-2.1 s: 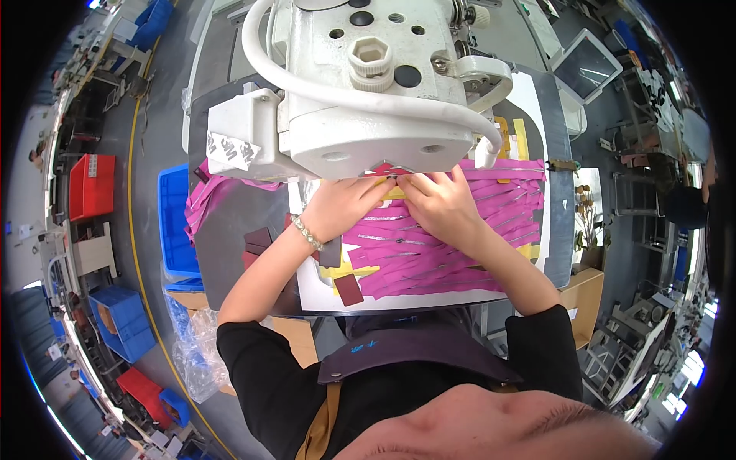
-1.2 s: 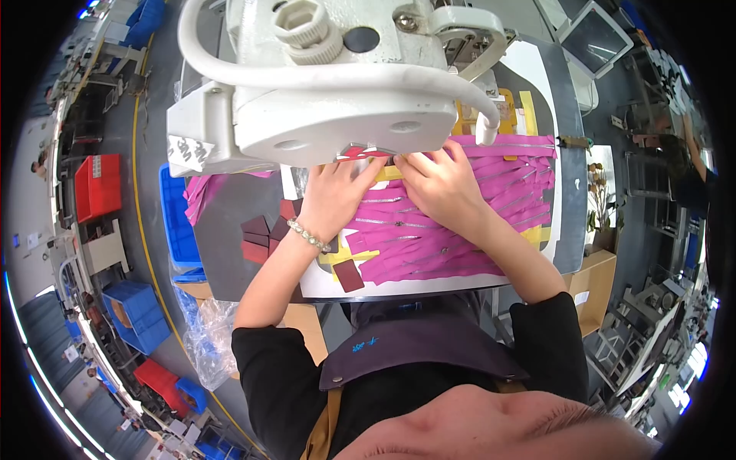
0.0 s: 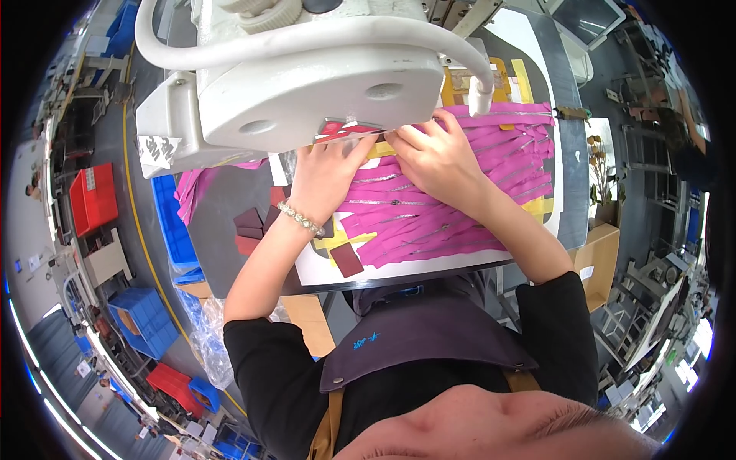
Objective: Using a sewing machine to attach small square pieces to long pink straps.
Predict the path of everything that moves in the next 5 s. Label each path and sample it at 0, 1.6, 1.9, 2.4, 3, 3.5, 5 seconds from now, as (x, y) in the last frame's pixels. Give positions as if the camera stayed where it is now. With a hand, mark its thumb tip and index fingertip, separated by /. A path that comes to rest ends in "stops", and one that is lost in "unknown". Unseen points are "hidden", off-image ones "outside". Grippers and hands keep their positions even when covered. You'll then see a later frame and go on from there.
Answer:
pink zipper strap with dark end tabs: (471, 115) (484, 102) (484, 115) (487, 116) (471, 118) (477, 119) (401, 246)
left hand: (357, 159)/(371, 133) (343, 145)/(333, 135) (349, 165)/(330, 138) (345, 177)/(334, 138) (338, 155)/(323, 133) (335, 151)/(327, 144) (278, 155)/(288, 151)
right hand: (405, 152)/(397, 139) (404, 148)/(403, 139) (407, 160)/(407, 151) (410, 157)/(410, 150) (409, 100)/(429, 46) (405, 123)/(427, 124) (384, 224)/(378, 231)

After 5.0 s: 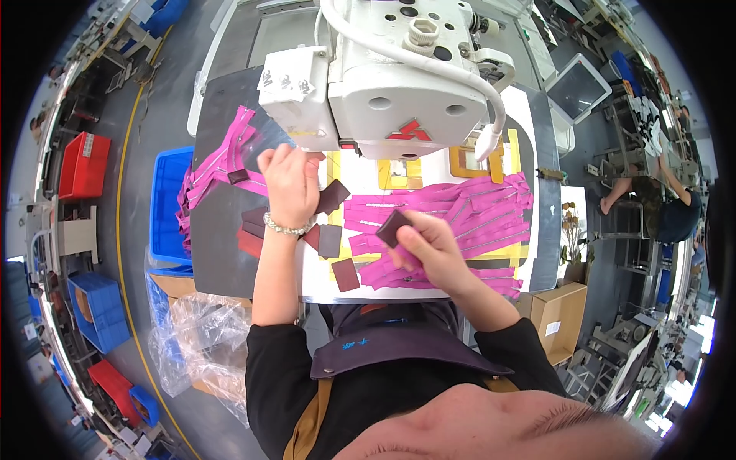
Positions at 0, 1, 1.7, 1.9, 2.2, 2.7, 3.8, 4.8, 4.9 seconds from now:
pink zipper strap with dark end tabs: (408, 253) (384, 247) (383, 242) (382, 243) (385, 243) (386, 240) (326, 252) (212, 178) (210, 160)
left hand: (316, 158)/(322, 159) (351, 198)/(347, 209) (371, 196)/(344, 210) (370, 199)/(348, 211) (367, 193)/(352, 209) (356, 181)/(361, 208) (267, 179)/(290, 166) (224, 191)/(232, 132) (213, 175)/(223, 133)
right hand: (398, 232)/(390, 239) (375, 220)/(372, 230) (372, 224)/(374, 234) (372, 227)/(372, 236) (374, 225)/(373, 234) (377, 221)/(376, 230) (353, 307)/(337, 269) (278, 300)/(245, 287) (303, 299)/(273, 287)

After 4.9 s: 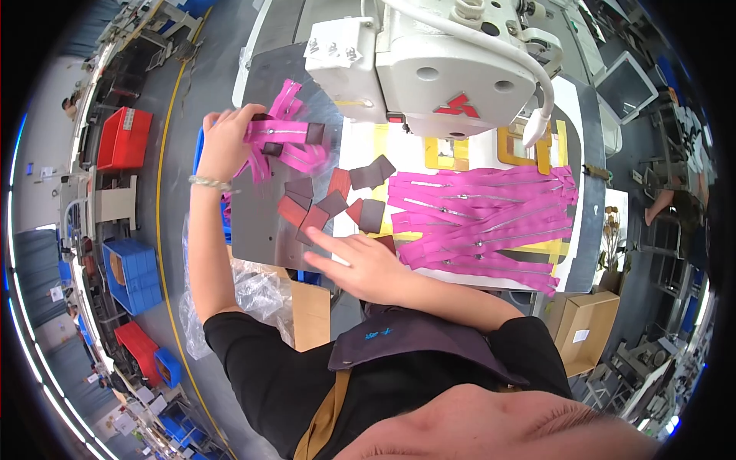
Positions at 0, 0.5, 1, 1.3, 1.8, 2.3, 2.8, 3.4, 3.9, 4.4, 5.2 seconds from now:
pink zipper strap with dark end tabs: (253, 131) (258, 115) (264, 115) stops
small red and dark brown square piece: (292, 212) (292, 212) (292, 218) (286, 217) (409, 240) (429, 237) (439, 213) (444, 200) (445, 200) (451, 201) (451, 201)
left hand: (256, 146)/(267, 105) (232, 142)/(238, 110) (313, 224)/(285, 197) (298, 217)/(277, 193) (401, 239)/(413, 220) (421, 259)/(428, 246) (429, 220)/(422, 217) (435, 210)/(426, 211) (436, 211)/(425, 211) (440, 206)/(429, 216) (440, 206)/(425, 219)
right hand: (338, 273)/(309, 257) (396, 276)/(383, 265) (404, 286)/(391, 281) (399, 286)/(388, 279) (412, 255)/(421, 256) (434, 237)/(439, 242) (443, 225)/(445, 221) (444, 215)/(449, 208) (445, 214)/(449, 210) (453, 208)/(454, 207) (453, 208)/(454, 210)

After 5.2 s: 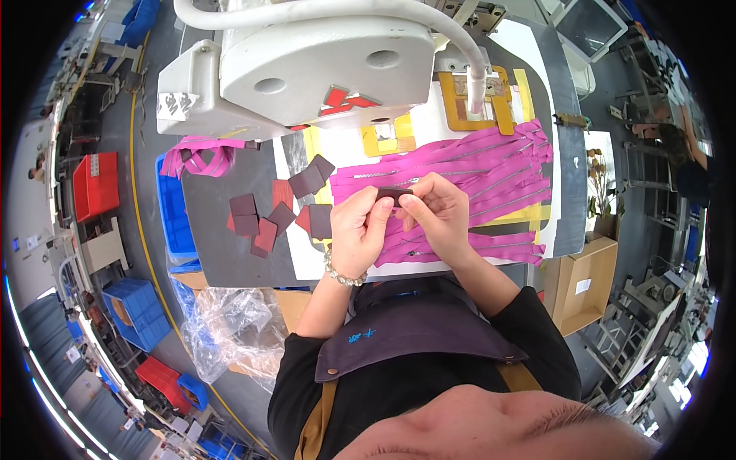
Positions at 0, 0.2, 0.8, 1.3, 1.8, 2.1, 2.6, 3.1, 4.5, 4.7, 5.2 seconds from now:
small red and dark brown square piece: (394, 195) (392, 196) (389, 142) (387, 131) (390, 132) (388, 134) hidden hidden (380, 133) stops
pink zipper strap: hidden hidden hidden hidden hidden hidden hidden (488, 137) (462, 127) (459, 122) (463, 119)
left hand: (389, 197)/(377, 214) (388, 198)/(374, 216) (372, 163)/(368, 157) (372, 159)/(379, 137) (373, 155)/(379, 136) (371, 161)/(378, 140) (364, 167)/(372, 146) (363, 173)/(369, 153) (418, 178)/(429, 157) (439, 201)/(439, 160) (442, 196)/(428, 139)
right hand: (403, 198)/(406, 199) (401, 198)/(405, 200) (395, 151)/(405, 158) (389, 128)/(399, 139) (402, 130)/(410, 128) (428, 144)/(407, 138) (435, 146)/(405, 141) (431, 142)/(413, 130) (489, 123)/(494, 133) (478, 110)/(487, 121) (508, 106)/(519, 93)

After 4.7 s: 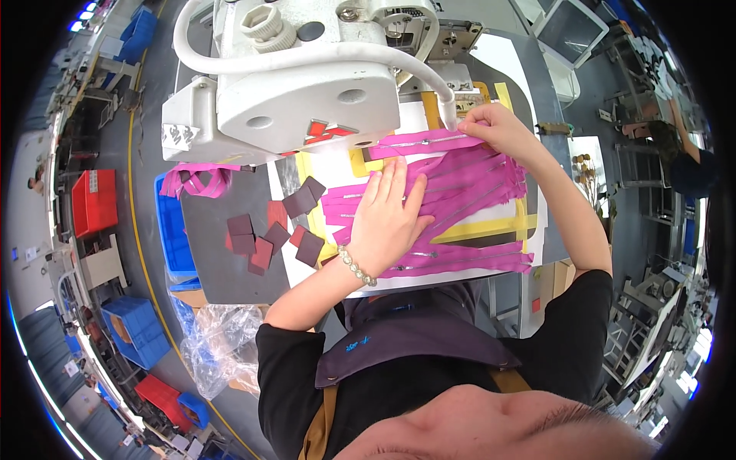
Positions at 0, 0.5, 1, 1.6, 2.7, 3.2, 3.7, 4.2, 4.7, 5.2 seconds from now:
pink zipper strap: (443, 139) (446, 136) (462, 138) (474, 140) (516, 126) (504, 129) (493, 131) (492, 131) (496, 126) (503, 125)
left hand: (427, 216)/(424, 177) (429, 211)/(413, 157) (421, 220)/(420, 183) (407, 219)/(407, 197) (406, 221)/(405, 188) (400, 229)/(401, 195) (394, 235)/(402, 198) (395, 236)/(399, 201) stops
right hand: (460, 126)/(470, 136) (489, 120)/(500, 106) (410, 120)/(406, 102) (430, 161)/(422, 152) (432, 161)/(416, 151) (430, 168)/(416, 154) stops

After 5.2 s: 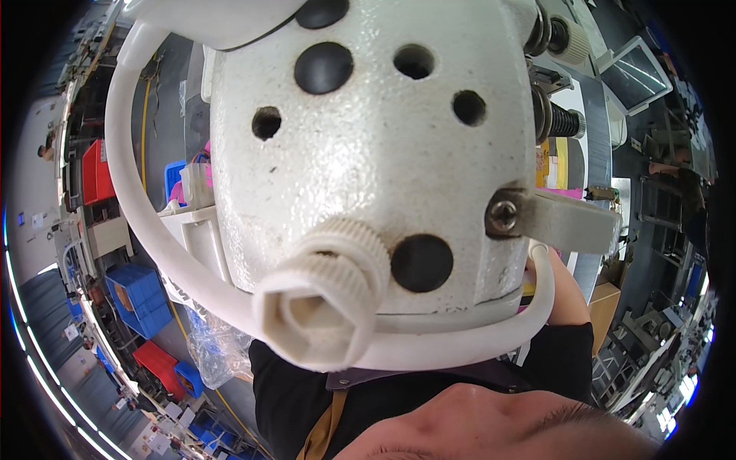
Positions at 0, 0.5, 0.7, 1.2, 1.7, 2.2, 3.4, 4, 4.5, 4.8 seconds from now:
pink zipper strap: (558, 193) hidden hidden hidden (567, 199) (534, 219) (512, 205) (507, 199) stops
left hand: (425, 278)/(427, 245) (432, 276)/(430, 243) (436, 278)/(431, 244) (444, 280)/(438, 245) (446, 283)/(445, 246) (393, 227)/(393, 215) (399, 218)/(413, 199) (396, 220)/(400, 193) stops
right hand: (472, 224)/(465, 204) (473, 224)/(467, 202) (472, 224)/(467, 198) (476, 217)/(469, 197) (459, 233)/(445, 217) (449, 226)/(445, 217) (445, 225)/(437, 211) (431, 219)/(427, 201) stops

